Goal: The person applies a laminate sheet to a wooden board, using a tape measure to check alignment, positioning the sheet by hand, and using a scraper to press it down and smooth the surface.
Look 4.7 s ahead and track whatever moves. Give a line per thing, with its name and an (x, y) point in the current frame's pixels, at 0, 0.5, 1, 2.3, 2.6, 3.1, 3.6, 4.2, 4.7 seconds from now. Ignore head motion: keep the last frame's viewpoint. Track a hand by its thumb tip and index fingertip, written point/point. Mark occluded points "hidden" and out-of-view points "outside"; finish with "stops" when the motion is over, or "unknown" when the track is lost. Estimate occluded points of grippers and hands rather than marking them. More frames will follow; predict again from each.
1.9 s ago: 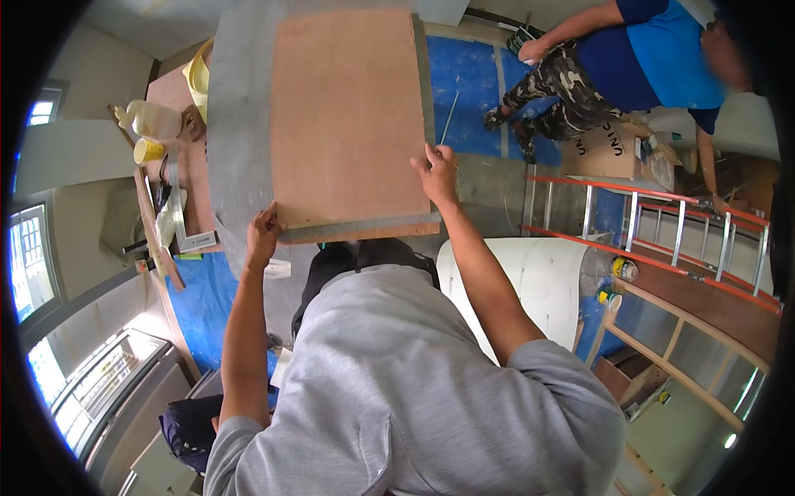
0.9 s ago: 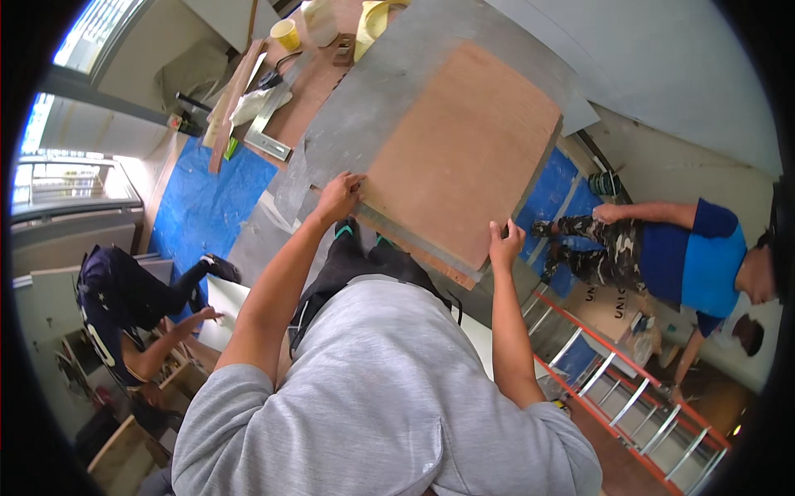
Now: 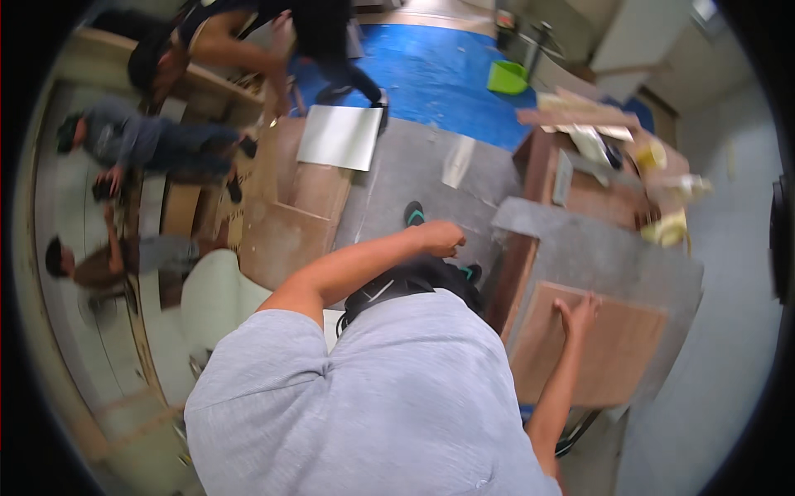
plywood board: (590, 350) (605, 339) hidden hidden hidden hidden hidden hidden hidden
left hand: (454, 256)/(459, 246) (357, 236)/(350, 242) (352, 170)/(352, 172) (368, 272)/(371, 275) (380, 232)/(381, 233) (395, 179)/(397, 178) (358, 102)/(359, 109) (310, 69)/(312, 74) (303, 90)/(307, 94)
right hand: (555, 305)/(592, 294) (573, 310)/(591, 310) (446, 190)/(453, 176) (439, 138)/(440, 133) (441, 112)/(443, 110) (515, 76)/(519, 80) (484, 66)/(485, 68) (387, 8)/(391, 11) (313, 9)/(312, 9)

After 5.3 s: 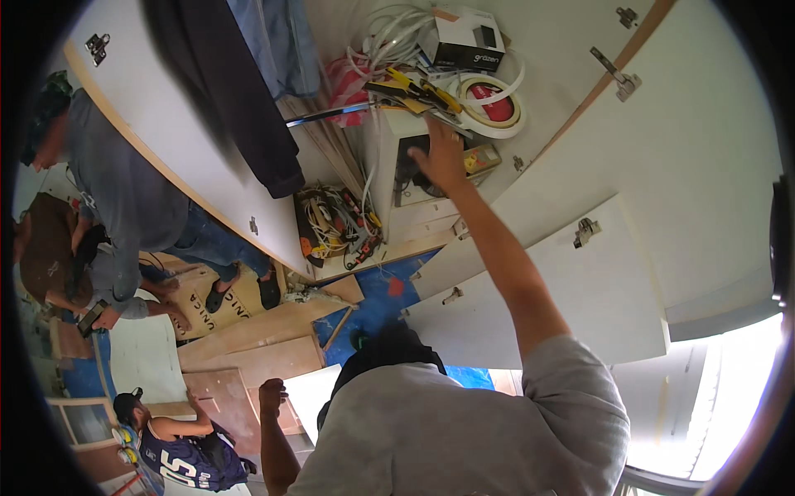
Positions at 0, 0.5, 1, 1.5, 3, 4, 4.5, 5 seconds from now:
dark flat metal scraper: (400, 92) (401, 83) (426, 73) stops
left hand: (280, 384)/(282, 382) (314, 426)/(315, 427) (325, 275)/(317, 261) (430, 142)/(425, 123) (334, 314)/(327, 304) (347, 370)/(330, 369) (342, 365)/(325, 362) (344, 363)/(328, 361)
right hand: (414, 152)/(430, 114) (417, 101)/(417, 85) (447, 73)/(446, 69) (446, 136)/(454, 125) (411, 283)/(410, 281) (375, 291)/(374, 288) (378, 290)/(379, 290) (378, 297)/(377, 285)

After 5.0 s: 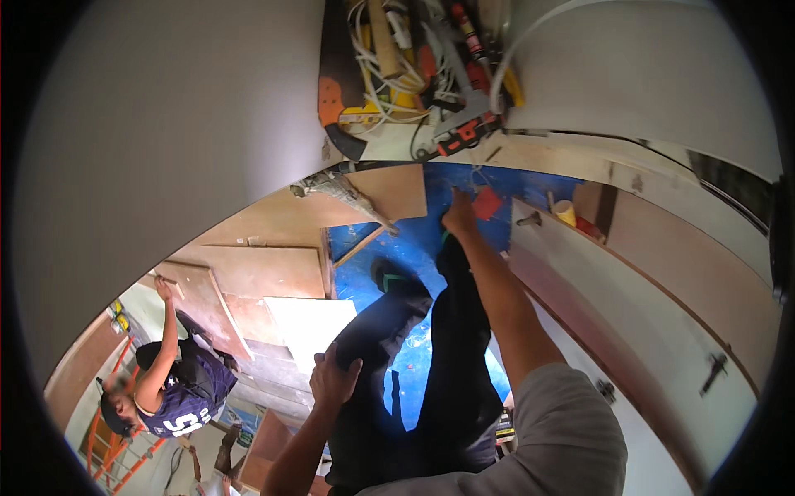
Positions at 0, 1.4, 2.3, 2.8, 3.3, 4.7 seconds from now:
yellow pencil: (455, 192) hidden hidden hidden (320, 382) (277, 420)
left hand: (360, 364)/(333, 345) (278, 437)/(271, 418) (372, 439)/(379, 435) (388, 455)/(401, 454) (441, 461)/(446, 454) (452, 455)/(448, 450)
right hand: (450, 212)/(455, 187) (526, 334)/(514, 335) (541, 297)/(539, 294) (434, 371)/(433, 373) (315, 403)/(317, 398) (292, 434)/(296, 431)

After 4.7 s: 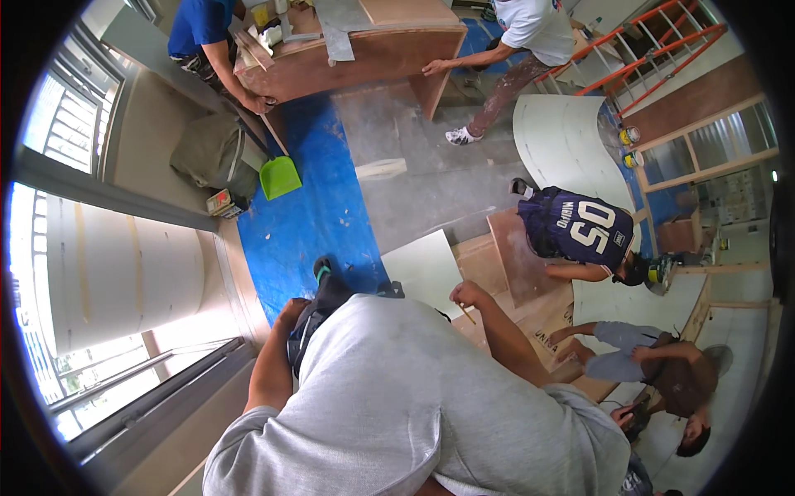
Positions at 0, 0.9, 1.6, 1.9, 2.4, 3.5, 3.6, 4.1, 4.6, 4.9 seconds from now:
yellow pencil: (466, 312) hidden (429, 234) (444, 189) (332, 79) (334, 17) (336, 14) hidden hidden hidden
left hand: (310, 308)/(314, 305) (264, 231)/(259, 242) (281, 129)/(271, 132) (283, 92)/(276, 98) (294, 82)/(293, 87) (343, 30)/(341, 35) (345, 28)/(343, 32) (352, 42)/(354, 45) (333, 30)/(332, 32) (347, 6)/(344, 20)
right hand: (455, 300)/(451, 300) (404, 305)/(403, 295) (426, 229)/(425, 227) (441, 180)/(442, 182) (355, 78)/(355, 81) (375, 231)/(379, 234) (384, 223)/(388, 225) (422, 151)/(428, 153) (374, 239)/(372, 240) (418, 223)/(418, 224)

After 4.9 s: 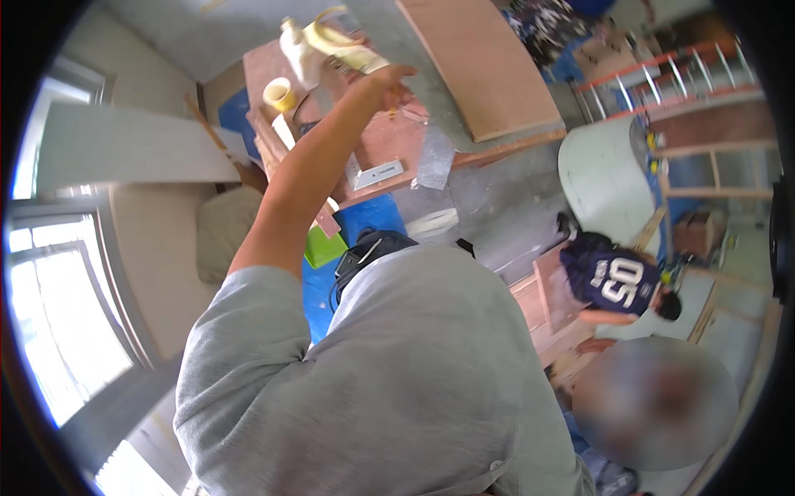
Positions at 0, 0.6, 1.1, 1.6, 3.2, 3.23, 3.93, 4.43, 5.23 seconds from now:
grey laminate sheet: (416, 68) (416, 68) (416, 68) (401, 77) stops
yellow pencil: hidden (379, 140) (403, 151) hidden (358, 127) stops
silver utility knife: hidden hidden hidden hidden (356, 134) (367, 132) (427, 126) (441, 124) (450, 151)
left hand: (416, 70)/(408, 86) (407, 121)/(405, 122) (405, 138)/(410, 129) (369, 132)/(363, 126) (352, 134)/(359, 124) (358, 136)/(367, 125) (444, 124)/(425, 122) (456, 136)/(444, 139) (460, 153)/(450, 150)
right hand: (493, 320)/(492, 319) (477, 209)/(480, 201) (422, 153)/(436, 110) (416, 146)/(412, 128) (551, 110)/(552, 108) (554, 107)/(556, 106) (532, 100)/(536, 94) (538, 106)/(540, 101) (540, 122)/(541, 115)

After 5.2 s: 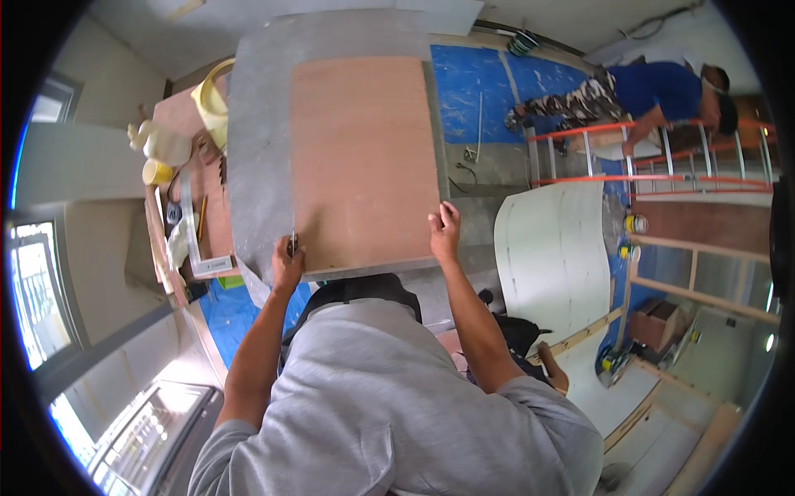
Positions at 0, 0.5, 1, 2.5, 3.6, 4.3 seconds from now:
plywood board: (364, 161) (366, 161) (362, 159) (355, 156) (360, 164) (352, 147)
silver utility knife: (293, 244) (289, 242) (277, 237) (291, 229) (264, 239) (289, 92)
left hand: (303, 249)/(296, 241) (300, 246)/(295, 238) (291, 240)/(288, 231) (300, 234)/(295, 232) (270, 257)/(261, 240) (291, 102)/(287, 87)
right hand: (430, 216)/(438, 205) (429, 215)/(438, 205) (419, 211)/(429, 202) (435, 209)/(444, 199) (309, 123)/(306, 105) (308, 126)/(309, 104)

